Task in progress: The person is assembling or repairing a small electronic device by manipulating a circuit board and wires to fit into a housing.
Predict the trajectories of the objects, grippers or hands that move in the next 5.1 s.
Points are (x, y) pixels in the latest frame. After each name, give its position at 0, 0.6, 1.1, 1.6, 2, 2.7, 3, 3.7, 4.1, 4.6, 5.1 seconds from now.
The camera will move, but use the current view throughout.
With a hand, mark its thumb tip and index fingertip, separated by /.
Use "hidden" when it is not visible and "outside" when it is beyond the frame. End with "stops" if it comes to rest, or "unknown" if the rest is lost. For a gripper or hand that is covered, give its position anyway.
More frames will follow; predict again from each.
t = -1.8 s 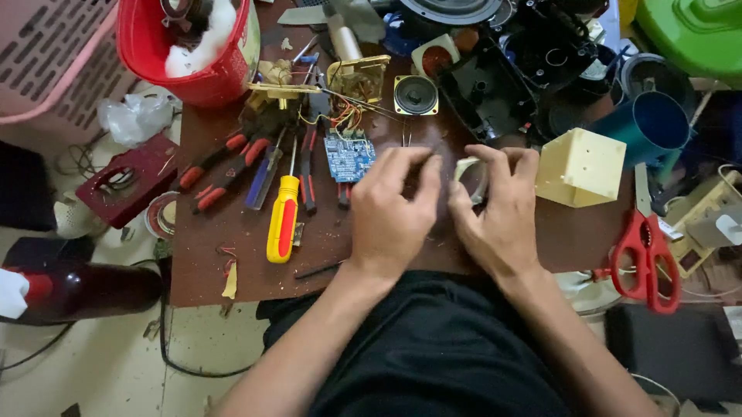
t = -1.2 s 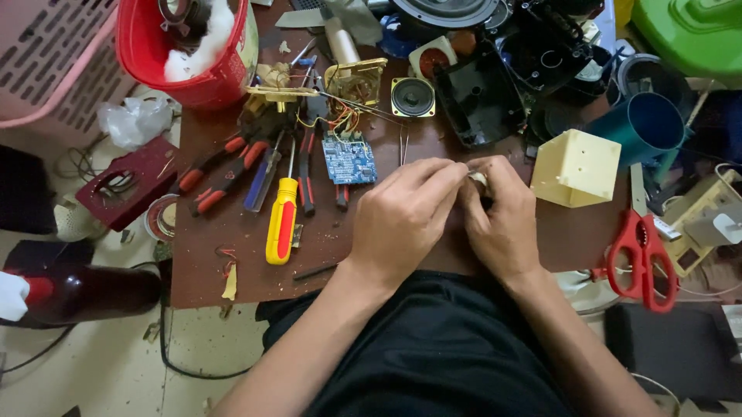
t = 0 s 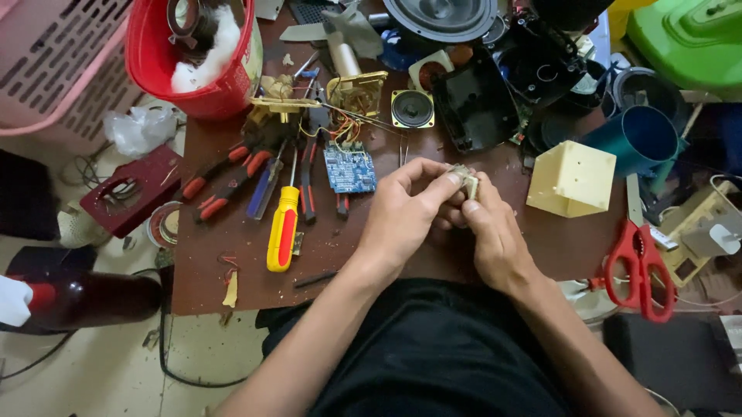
cream square plastic frame with round hole: (468, 185) (462, 171) (456, 175) (454, 176) (452, 175) (450, 175) (444, 175) (441, 175) (438, 178) (435, 182) (433, 184)
small razor blade: (456, 173) (444, 169) (425, 183) (430, 183) (433, 182) (425, 175) (430, 174) (422, 200) (421, 177) (418, 181) (414, 184)
left hand: (460, 175)/(461, 177) (442, 167)/(451, 152) (429, 193)/(434, 179) (428, 186)/(431, 185) (428, 184)/(430, 188) (427, 179)/(434, 174) (426, 176)/(432, 178) (419, 192)/(423, 200) (418, 175)/(421, 178) (416, 183)/(418, 190) (412, 186)/(413, 199)
right hand: (473, 202)/(460, 196) (440, 197)/(487, 127) (437, 206)/(473, 144) (437, 205)/(471, 144) (439, 204)/(469, 139) (436, 205)/(464, 139) (436, 207)/(453, 137) (436, 201)/(451, 136) (428, 208)/(446, 143) (428, 211)/(441, 147) (427, 213)/(439, 149)

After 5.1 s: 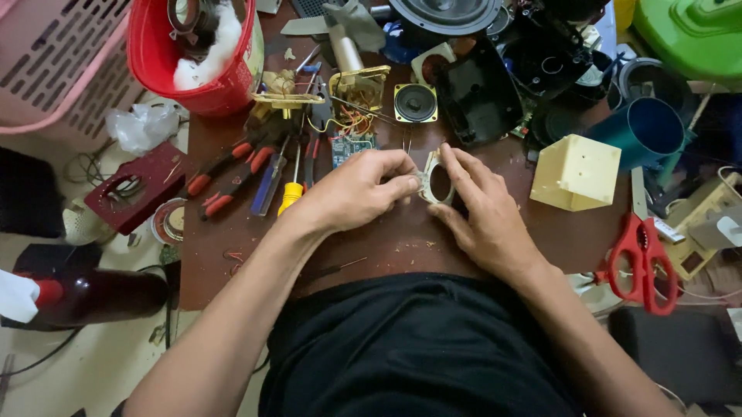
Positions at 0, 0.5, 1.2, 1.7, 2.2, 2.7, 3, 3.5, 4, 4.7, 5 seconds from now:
cream square plastic frame with round hole: (437, 178) (443, 173) (439, 177) (444, 171) (443, 176) (447, 180) (445, 179) (450, 188) (449, 187) (449, 180) (442, 189)
small razor blade: (417, 178) (418, 183) (421, 177) (417, 172) (417, 171) (419, 167) (420, 171) (422, 168) (426, 173) (432, 160) (425, 158)
left hand: (416, 180)/(417, 193) (412, 183)/(414, 190) (417, 180)/(419, 191) (415, 174)/(421, 179) (417, 174)/(422, 183) (419, 171)/(424, 176) (422, 174)/(427, 179) (419, 173)/(421, 175) (422, 173)/(423, 181) (432, 165)/(433, 167) (425, 161)/(424, 165)
right hand: (431, 207)/(443, 143) (436, 200)/(451, 137) (434, 205)/(445, 142) (435, 199)/(455, 137) (431, 200)/(447, 140) (428, 199)/(448, 142) (426, 206)/(453, 140) (434, 192)/(454, 164) (438, 191)/(449, 170) (439, 186)/(446, 159) (425, 207)/(438, 166)

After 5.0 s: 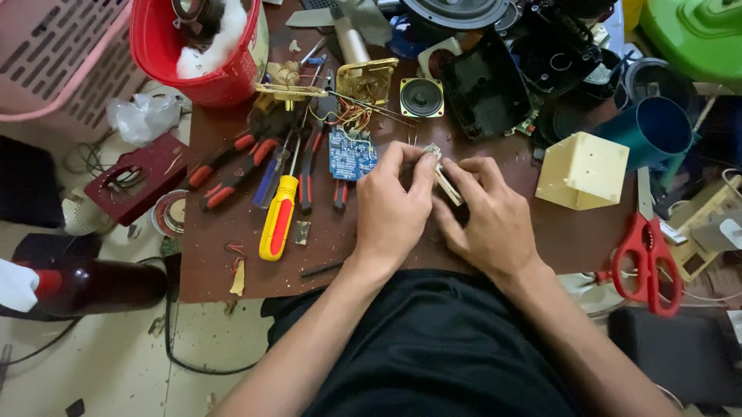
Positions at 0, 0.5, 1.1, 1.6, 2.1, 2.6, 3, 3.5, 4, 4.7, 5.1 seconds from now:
cream square plastic frame with round hole: (448, 185) (457, 188) (459, 182) (458, 182) (458, 180) (456, 180) (457, 179) (459, 183) (464, 176) stops
small razor blade: (431, 153) (442, 159) (441, 159) (438, 159) (437, 157) (434, 156) (436, 156) (437, 159) (453, 165) (456, 171) (466, 179)
left hand: (431, 157)/(430, 160) (437, 161)/(437, 169) (437, 163)/(437, 170) (435, 163)/(435, 171) (436, 163)/(437, 169) (433, 162)/(433, 170) (435, 163)/(436, 171) (437, 164)/(435, 176) (456, 175)/(454, 182) (458, 177)/(455, 183) (468, 184)/(464, 190)
right hand: (430, 203)/(444, 162) (449, 186)/(447, 177) (447, 183)/(455, 181) (449, 184)/(453, 180) (451, 185)/(457, 183) (449, 183)/(454, 180) (450, 184)/(455, 181) (450, 185)/(454, 180) (456, 184)/(462, 176) (460, 180)/(463, 182) (464, 182)/(464, 183)

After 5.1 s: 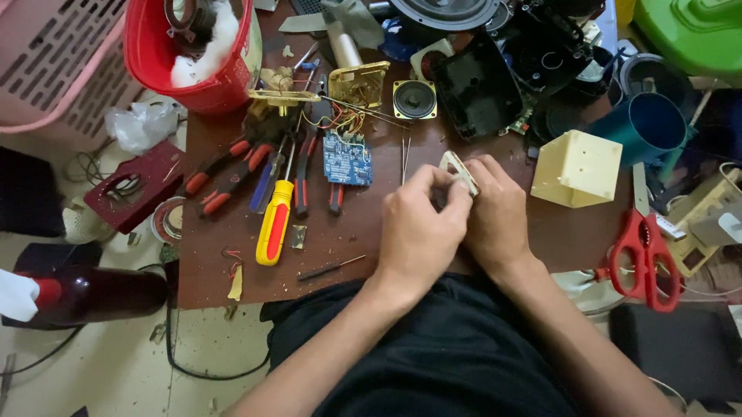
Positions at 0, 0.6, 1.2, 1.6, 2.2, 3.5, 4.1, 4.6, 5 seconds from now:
cream square plastic frame with round hole: (460, 174) (460, 174) (455, 171) (455, 177) (443, 155) (431, 183) (433, 172) (429, 176) (428, 178)
small razor blade: (459, 180) (460, 177) (464, 178) (462, 193) (419, 155) (410, 147) (413, 155) (416, 159) (415, 163)
left hand: (462, 184)/(458, 190) (460, 183)/(456, 188) (464, 182)/(454, 186) (461, 196)/(455, 203) (424, 159)/(420, 160) (410, 153)/(407, 151) (415, 155)/(419, 167) (418, 162)/(419, 175) (415, 166)/(418, 181)
right hand: (459, 182)/(459, 183) (456, 176)/(455, 182) (453, 178)/(454, 185) (446, 184)/(451, 176) (436, 160)/(446, 153) (427, 193)/(436, 178) (435, 181)/(453, 193) (429, 185)/(446, 197) (428, 186)/(445, 197)

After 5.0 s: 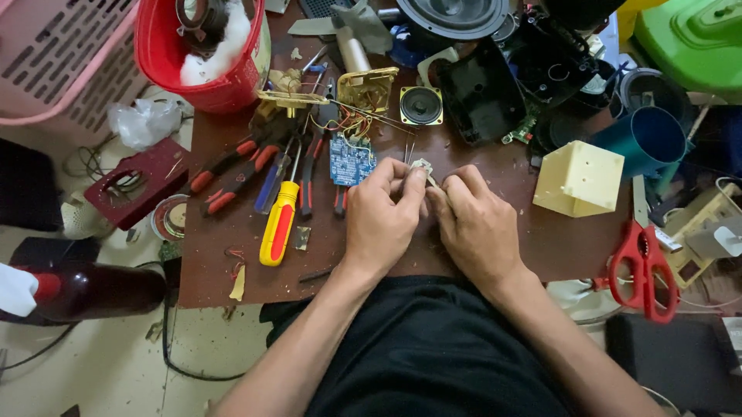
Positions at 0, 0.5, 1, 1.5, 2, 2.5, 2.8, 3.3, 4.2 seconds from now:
cream square plastic frame with round hole: (432, 183) (431, 180) (431, 178) (435, 176) (432, 176) (449, 180) (447, 180) (451, 190) (446, 205)
small razor blade: (421, 168) (417, 159) (415, 165) (416, 162) (414, 164) (418, 179) (420, 188) stops
left hand: (421, 171)/(424, 186) (418, 164)/(421, 174) (416, 167)/(415, 180) (416, 166)/(419, 181) (415, 169)/(417, 184) (422, 167)/(416, 161) (432, 173)/(428, 157) (449, 187)/(456, 175) (440, 184)/(446, 172)
right hand: (432, 191)/(448, 202) (431, 189)/(448, 202) (426, 191)/(447, 201) (432, 185)/(453, 196) (426, 189)/(448, 198) (470, 168)/(451, 181) (459, 180)/(447, 184) (449, 176)/(446, 202) (459, 182)/(453, 190)

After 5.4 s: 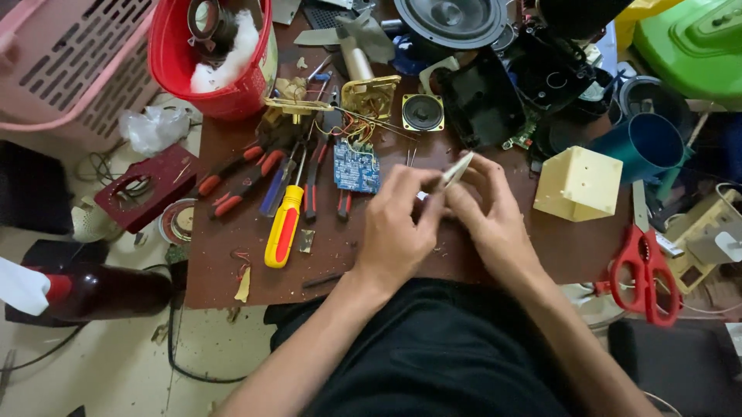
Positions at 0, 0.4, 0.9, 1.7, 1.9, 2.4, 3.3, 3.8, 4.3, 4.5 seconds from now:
cream square plastic frame with round hole: (456, 171) (462, 171) (469, 188) (464, 199) (468, 206) (475, 210) (478, 213) (479, 215) (494, 203) (492, 203)
metal tweezers: (410, 158) (410, 158) (410, 158) (436, 186) (428, 207) (439, 204) (455, 204) (462, 200) (470, 196) (468, 198)
left hand: (443, 188)/(443, 179) (448, 196)/(453, 186) (417, 185)/(422, 167) (427, 195)/(420, 196) (419, 213)/(424, 208) (436, 203)/(440, 198) (450, 209)/(459, 200) (439, 204)/(444, 205) (468, 203)/(467, 191) (470, 206)/(472, 193)
right hand: (447, 188)/(457, 154) (444, 196)/(463, 144) (434, 208)/(488, 157) (441, 222)/(466, 162) (442, 229)/(469, 173) (446, 228)/(485, 181) (455, 229)/(489, 183) (458, 233)/(491, 190) (463, 214)/(504, 187) (463, 213)/(498, 189)

